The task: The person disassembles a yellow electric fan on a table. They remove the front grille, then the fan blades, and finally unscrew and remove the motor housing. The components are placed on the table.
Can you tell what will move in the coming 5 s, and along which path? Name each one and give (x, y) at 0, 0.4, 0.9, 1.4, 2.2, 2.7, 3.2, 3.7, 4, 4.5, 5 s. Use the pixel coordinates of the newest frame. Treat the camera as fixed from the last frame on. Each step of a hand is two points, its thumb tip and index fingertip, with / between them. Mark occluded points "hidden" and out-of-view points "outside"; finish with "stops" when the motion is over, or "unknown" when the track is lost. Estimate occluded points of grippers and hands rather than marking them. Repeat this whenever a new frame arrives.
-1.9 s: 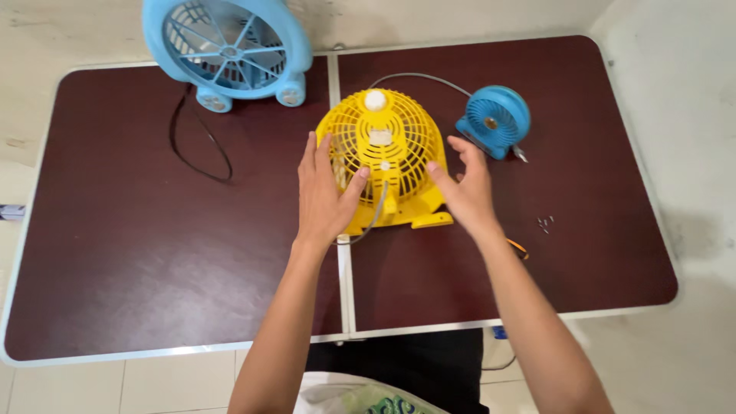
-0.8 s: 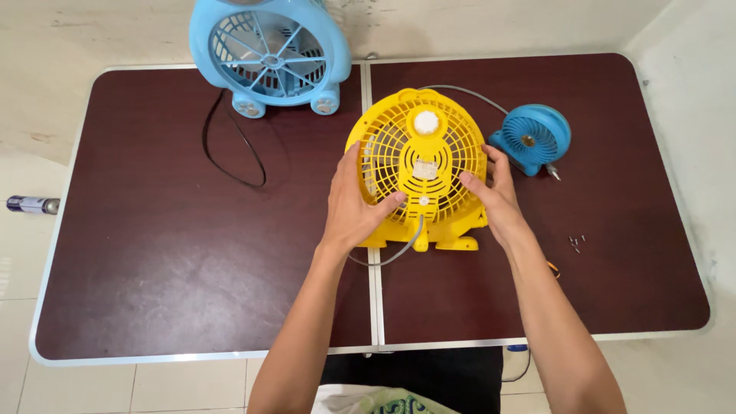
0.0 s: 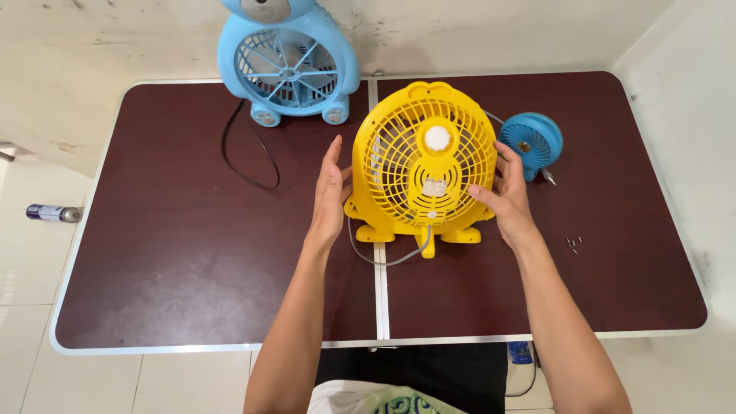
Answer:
yellow fan body with rear grille and blades: (423, 164) (423, 177) (423, 195) (421, 178) stops
black and orange screwdriver: (541, 248) (541, 248) (541, 248) (541, 248) (539, 227) (542, 167) (367, 169) (355, 181) stops
left hand: (331, 166)/(338, 140) (353, 178)/(352, 155) (360, 190)/(360, 177) (437, 185)/(421, 149) (522, 234)/(534, 215) (510, 190)/(520, 171) (375, 191)/(369, 178) (363, 202)/(357, 191) stops
right hand: (470, 190)/(494, 143) (474, 186)/(490, 151) (470, 177)/(474, 163) (492, 183)/(502, 165) (532, 241)/(525, 231) (531, 183)/(545, 161) (373, 179)/(377, 160) (360, 193)/(363, 179) (360, 198)/(365, 184) stops

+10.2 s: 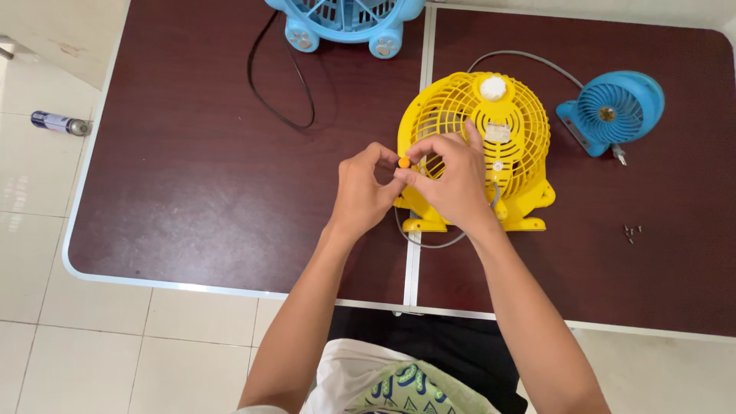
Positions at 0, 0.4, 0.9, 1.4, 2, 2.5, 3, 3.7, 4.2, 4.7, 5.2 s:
left hand: (407, 171)/(396, 162) (402, 181)/(409, 155) (409, 174)/(395, 164) (395, 180)/(403, 155) (406, 180)/(389, 164) (404, 179)/(397, 159) (401, 187)/(405, 153) (401, 184)/(409, 157) (408, 182)/(394, 168) (402, 180)/(401, 162) (403, 180)/(409, 156)
right hand: (399, 173)/(411, 161) (407, 173)/(406, 161) (399, 175)/(413, 164) (406, 173)/(396, 160) (400, 176)/(402, 165) (412, 176)/(400, 160) (408, 171)/(399, 157) (411, 170)/(397, 160) (399, 181)/(412, 166) (399, 180)/(413, 159) (413, 176)/(404, 159)

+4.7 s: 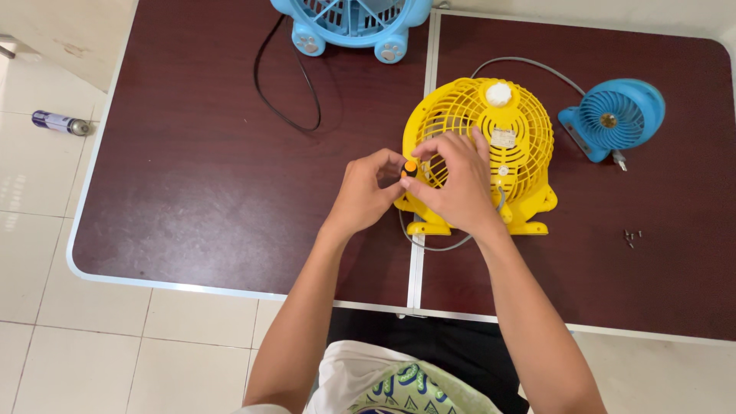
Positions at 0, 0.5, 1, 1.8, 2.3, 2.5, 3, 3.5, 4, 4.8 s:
black and orange screwdriver: (409, 171) (411, 170) (414, 172) (400, 165) (398, 170) (401, 173) (409, 157) (541, 158) (686, 227) (661, 246)
small metal screw: hidden hidden hidden hidden hidden hidden (423, 164) (560, 174) (715, 243) (677, 250)
left hand: (407, 181)/(407, 163) (409, 181)/(415, 157) (413, 183)/(413, 161) (399, 174)/(400, 160) (397, 179)/(398, 166) (401, 182)/(402, 168) (408, 173)/(407, 159) (526, 169)/(542, 148) (665, 234)/(683, 216) (639, 250)/(652, 237)
right hand: (405, 181)/(419, 161) (419, 177)/(411, 160) (412, 180)/(416, 162) (409, 194)/(411, 189) (412, 194)/(416, 193) (412, 197)/(417, 192) (430, 178)/(427, 166) (569, 180)/(567, 165) (723, 248)/(720, 234) (683, 255)/(682, 248)

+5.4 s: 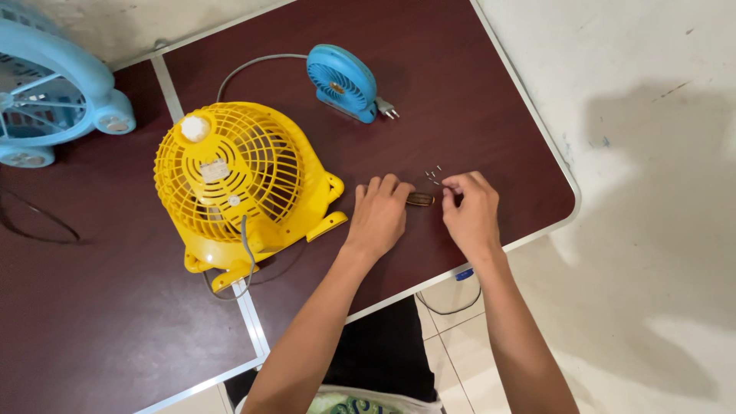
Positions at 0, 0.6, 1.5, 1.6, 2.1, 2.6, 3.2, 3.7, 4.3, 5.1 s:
yellow fan body with rear grille and blades: (241, 187) (241, 187) (241, 187) (241, 187) (258, 191) (256, 193) (234, 162) (233, 165) (228, 174) (219, 190)
yellow front grille cover: hidden hidden hidden hidden hidden hidden hidden hidden (175, 125) (195, 159)
left hand: (398, 206)/(410, 191) (392, 209)/(402, 184) (255, 215)/(225, 184) (226, 216)/(186, 186) (202, 208)/(150, 186) (201, 220)/(150, 186) (200, 242)/(90, 156) (205, 263)/(81, 163) (174, 235)/(69, 159) (157, 201)/(113, 151)
right hand: (447, 189)/(446, 181) (418, 193)/(417, 185) (289, 194)/(288, 174) (277, 184)/(285, 157) (260, 154)/(281, 124) (261, 169)/(283, 128) (268, 206)/(295, 89) (265, 245)/(290, 112) (261, 253)/(278, 146) (245, 217)/(246, 163)

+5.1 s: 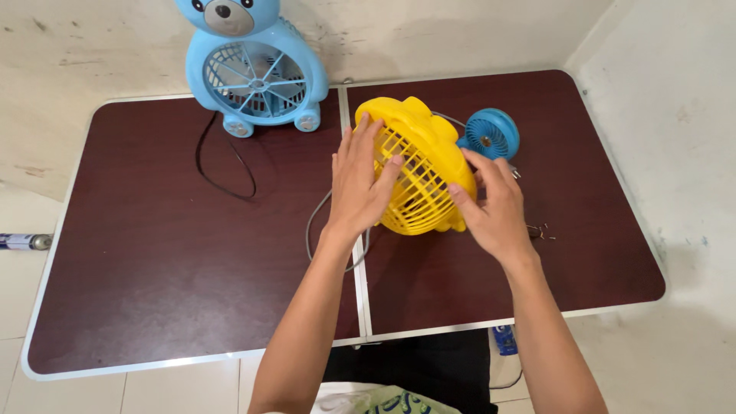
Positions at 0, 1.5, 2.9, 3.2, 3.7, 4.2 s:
yellow fan body with rear grille and blades: (408, 173) (377, 189) (377, 188) (373, 189) (337, 193) (329, 200)
yellow front grille cover: (434, 140) (410, 186) (437, 182) (430, 183) (390, 181) (359, 170)
left hand: (396, 160)/(377, 123) (402, 160)/(391, 137) (407, 167)/(385, 118) (392, 163)/(373, 120) (291, 166)/(280, 138) (264, 197)/(263, 176)
right hand: (450, 187)/(463, 153) (416, 146)/(423, 111) (428, 164)/(453, 116) (418, 158)/(440, 108) (354, 156)/(374, 105) (306, 166)/(317, 109)

